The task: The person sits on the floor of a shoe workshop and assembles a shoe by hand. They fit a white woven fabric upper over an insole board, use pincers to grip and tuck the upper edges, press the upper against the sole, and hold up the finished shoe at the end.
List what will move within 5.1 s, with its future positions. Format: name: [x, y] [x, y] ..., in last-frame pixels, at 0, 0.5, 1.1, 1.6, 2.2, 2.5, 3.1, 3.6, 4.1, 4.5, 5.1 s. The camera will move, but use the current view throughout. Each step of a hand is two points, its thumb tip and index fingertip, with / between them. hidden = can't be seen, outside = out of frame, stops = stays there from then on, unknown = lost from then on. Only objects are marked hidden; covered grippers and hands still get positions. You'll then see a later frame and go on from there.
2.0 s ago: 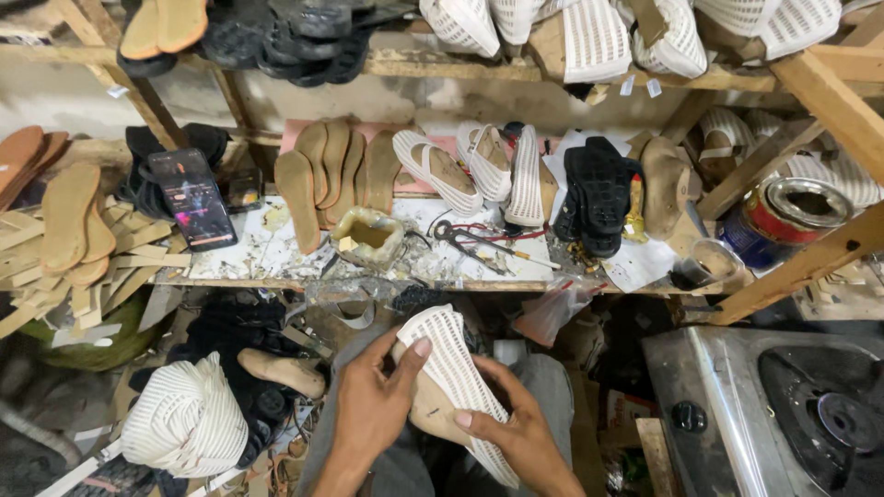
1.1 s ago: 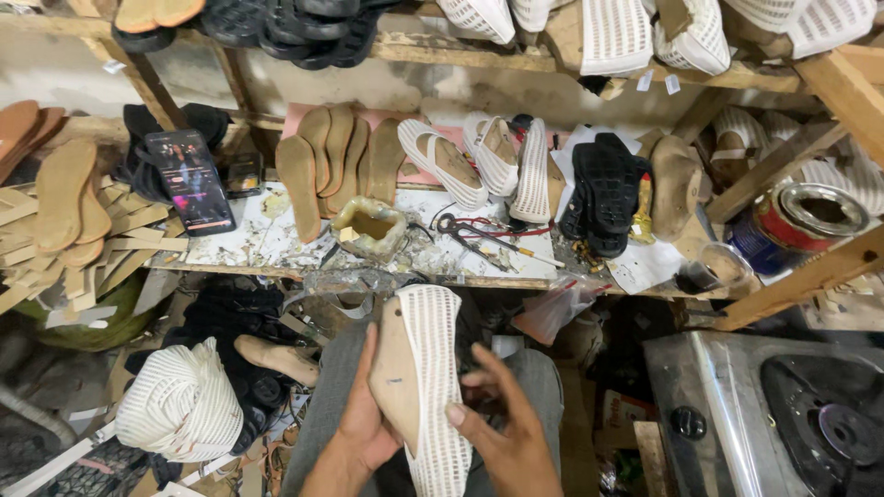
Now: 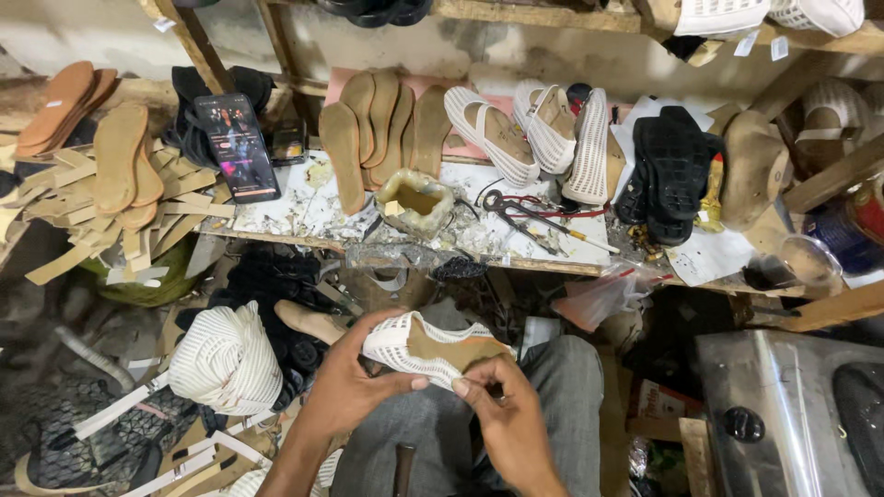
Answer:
white woven shoe on a wooden last: [435, 353] [433, 352] [437, 341] [435, 344] [437, 350] [432, 360] [425, 335] [423, 331] [501, 355] [532, 392] [630, 484]
left hand: [423, 384]/[404, 315] [428, 386]/[404, 311] [431, 371]/[407, 300] [424, 346]/[407, 306] [433, 381]/[410, 309] [419, 395]/[414, 328] [389, 321]/[390, 298] [402, 322]/[390, 289] [456, 312]/[476, 315] [505, 343]/[532, 349] [624, 425]/[608, 419]
right hand: [457, 389]/[466, 386] [444, 378]/[449, 373] [445, 366]/[447, 362] [442, 355]/[448, 357] [438, 361]/[447, 329] [439, 376]/[432, 337] [445, 370]/[441, 327] [438, 376]/[427, 321] [490, 385]/[530, 326] [549, 390]/[570, 367] [677, 483]/[619, 448]

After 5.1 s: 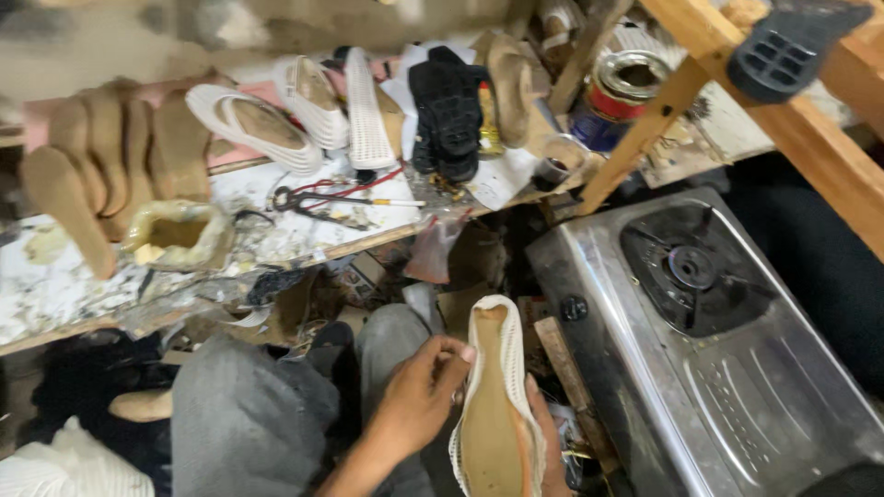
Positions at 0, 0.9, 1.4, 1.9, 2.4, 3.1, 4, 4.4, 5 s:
white woven shoe on a wooden last: [496, 403] [718, 314] [372, 369] [322, 364] [312, 370] [307, 372] [305, 365] stops
left hand: [464, 359]/[458, 358] [330, 366]/[334, 342] [320, 365]/[305, 280] [258, 351]/[267, 313] [254, 350]/[262, 325] [254, 352]/[252, 326] [260, 349]/[252, 313] [268, 353]/[246, 312] [275, 349]/[260, 303]
right hand: [533, 381]/[487, 374] [690, 316]/[750, 279] [376, 327]/[346, 359] [292, 398]/[309, 320] [292, 401]/[297, 325] [285, 403]/[293, 329] [288, 397]/[300, 325] [290, 397]/[301, 324] [291, 395]/[309, 323]

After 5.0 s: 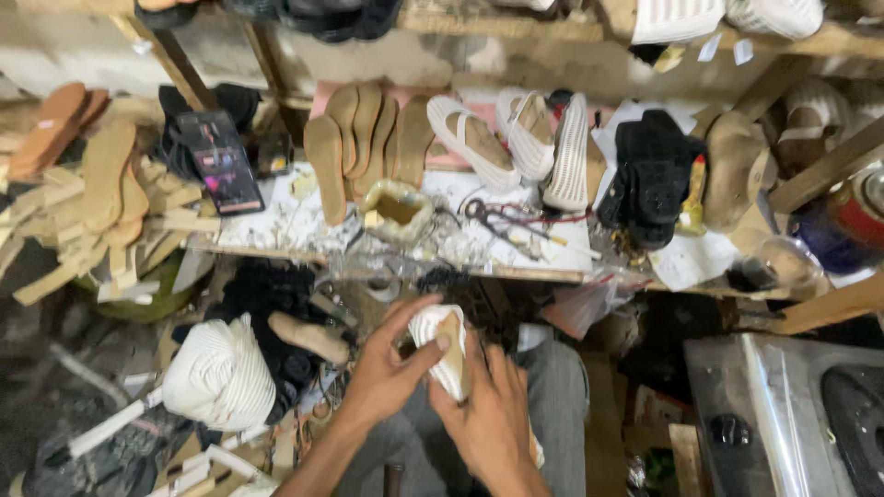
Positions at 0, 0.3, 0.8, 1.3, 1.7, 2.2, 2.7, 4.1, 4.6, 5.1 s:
white woven shoe on a wooden last: [453, 364] [453, 363] [438, 415] [432, 446] [430, 444] [426, 447] [425, 443] [415, 453] stops
left hand: [440, 343]/[440, 297] [434, 335]/[440, 302] [442, 306]/[461, 334] [439, 337]/[469, 369] [437, 336]/[463, 374] [433, 339]/[453, 382] [431, 344]/[460, 382] [422, 338]/[433, 382] [421, 337]/[432, 377] [424, 337]/[439, 380]
right hand: [433, 387]/[469, 331] [433, 386]/[471, 329] [447, 427]/[470, 368] [468, 384]/[461, 376] [460, 392]/[458, 379] [461, 404]/[456, 386] [453, 398]/[454, 383] [437, 419]/[443, 385] [444, 402]/[443, 385] [447, 405]/[451, 389]

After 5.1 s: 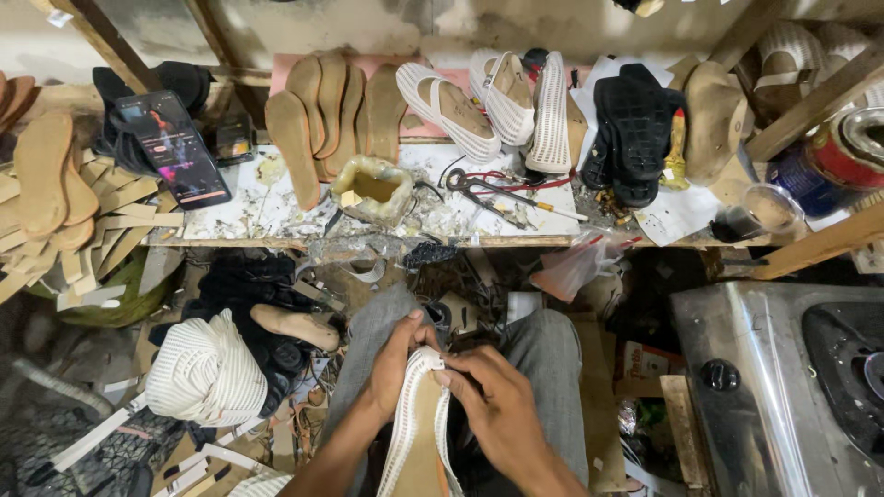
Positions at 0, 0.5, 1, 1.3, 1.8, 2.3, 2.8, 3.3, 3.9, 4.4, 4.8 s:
white woven shoe on a wooden last: [418, 431] [416, 431] [413, 449] [412, 447] [406, 438] [414, 445] [413, 443] [412, 446] [411, 447] [423, 431] [494, 360]
left hand: [414, 315]/[434, 356] [416, 315]/[432, 356] [425, 352]/[426, 364] [427, 359]/[431, 365] [421, 356]/[422, 363] [430, 371]/[434, 367] [426, 368]/[431, 369] [432, 368]/[431, 370] [430, 370]/[432, 370] [433, 343]/[440, 329] [457, 343]/[459, 308]
right hand: [444, 381]/[447, 365] [440, 413]/[438, 388] [451, 390]/[438, 374] [447, 380]/[449, 374] [429, 376]/[438, 369] [437, 372]/[443, 363] [437, 382]/[439, 367] [432, 386]/[442, 370] [435, 395]/[438, 377] [438, 379]/[449, 346] [470, 394]/[475, 329]

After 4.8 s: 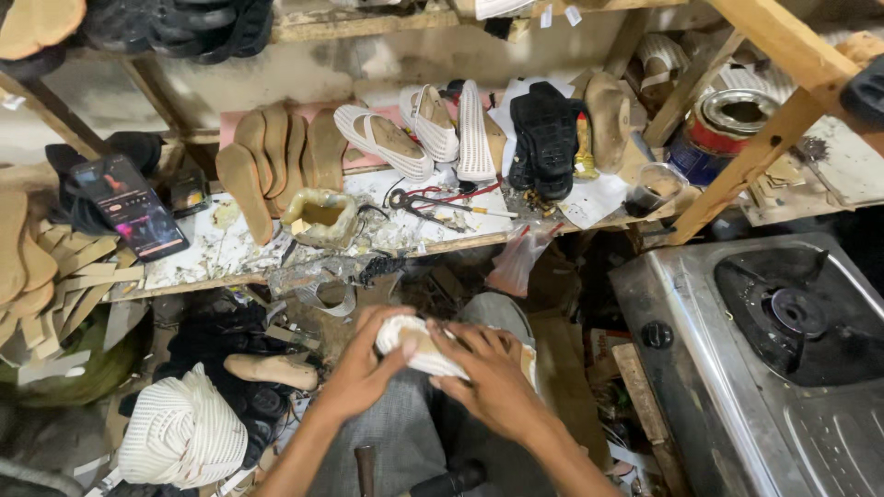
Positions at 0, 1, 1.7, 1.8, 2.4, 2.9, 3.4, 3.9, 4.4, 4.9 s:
cobbler's hammer with long dark metal head: [365, 474] [379, 479] [427, 317] [482, 304] [414, 389] [440, 385] [488, 346] [442, 344] [520, 375] [472, 404]
left hand: [413, 340]/[412, 310] [417, 392]/[406, 335] [411, 392]/[394, 335] [411, 392]/[395, 335] [405, 393]/[398, 341] [404, 388]/[392, 331] [402, 380]/[392, 338] [406, 380]/[395, 329] [418, 374]/[405, 332] [411, 391]/[401, 333]
right hand: [430, 385]/[426, 325] [421, 486]/[408, 460] [447, 358]/[443, 339] [447, 352]/[439, 329] [409, 387]/[416, 358] [426, 409]/[423, 388] [453, 377]/[448, 366] [448, 377]/[448, 358] [519, 418]/[504, 404] [471, 428]/[465, 417]

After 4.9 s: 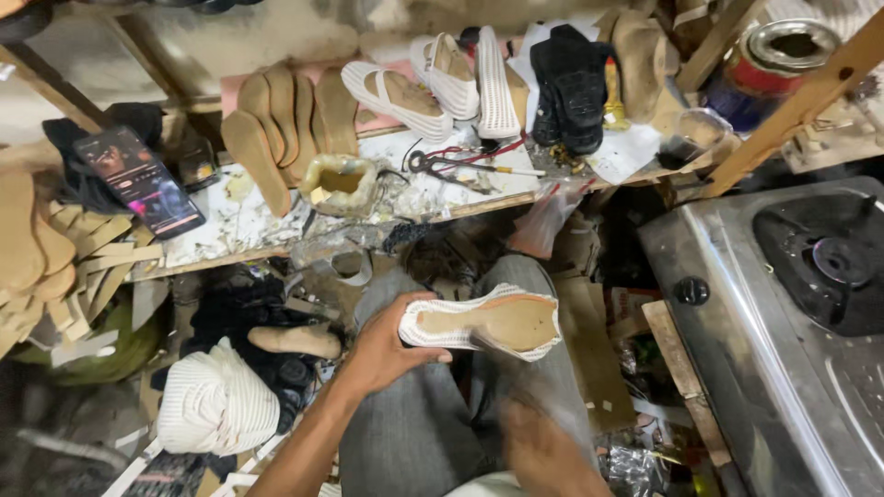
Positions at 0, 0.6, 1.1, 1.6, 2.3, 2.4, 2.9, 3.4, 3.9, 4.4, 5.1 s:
white woven shoe on a wooden last: [481, 324] [474, 320] [467, 321] [498, 323] [456, 285] [465, 285] [696, 295] [747, 283] [443, 377] [448, 380] [458, 389]
cobbler's hammer with long dark metal head: [508, 366] [481, 341] [493, 270] [633, 268] [413, 428] hidden hidden hidden hidden hidden hidden
left hand: [444, 355]/[430, 298] [441, 356]/[428, 301] [439, 357]/[420, 305] [468, 364]/[455, 294] [466, 304]/[454, 296] [470, 297]/[483, 295] [533, 307]/[539, 290] [483, 320]/[484, 296] [419, 351]/[429, 335] [415, 355]/[433, 347] [408, 358]/[427, 350]
right hand: [506, 389]/[499, 378] [497, 346]/[498, 359] [477, 309]/[478, 326] [628, 303]/[620, 285] [478, 420]/[486, 365] [491, 387]/[515, 335] [721, 360]/[730, 346] [787, 335]/[806, 322] [473, 328]/[466, 321] [479, 341]/[464, 344] [492, 341]/[484, 345]

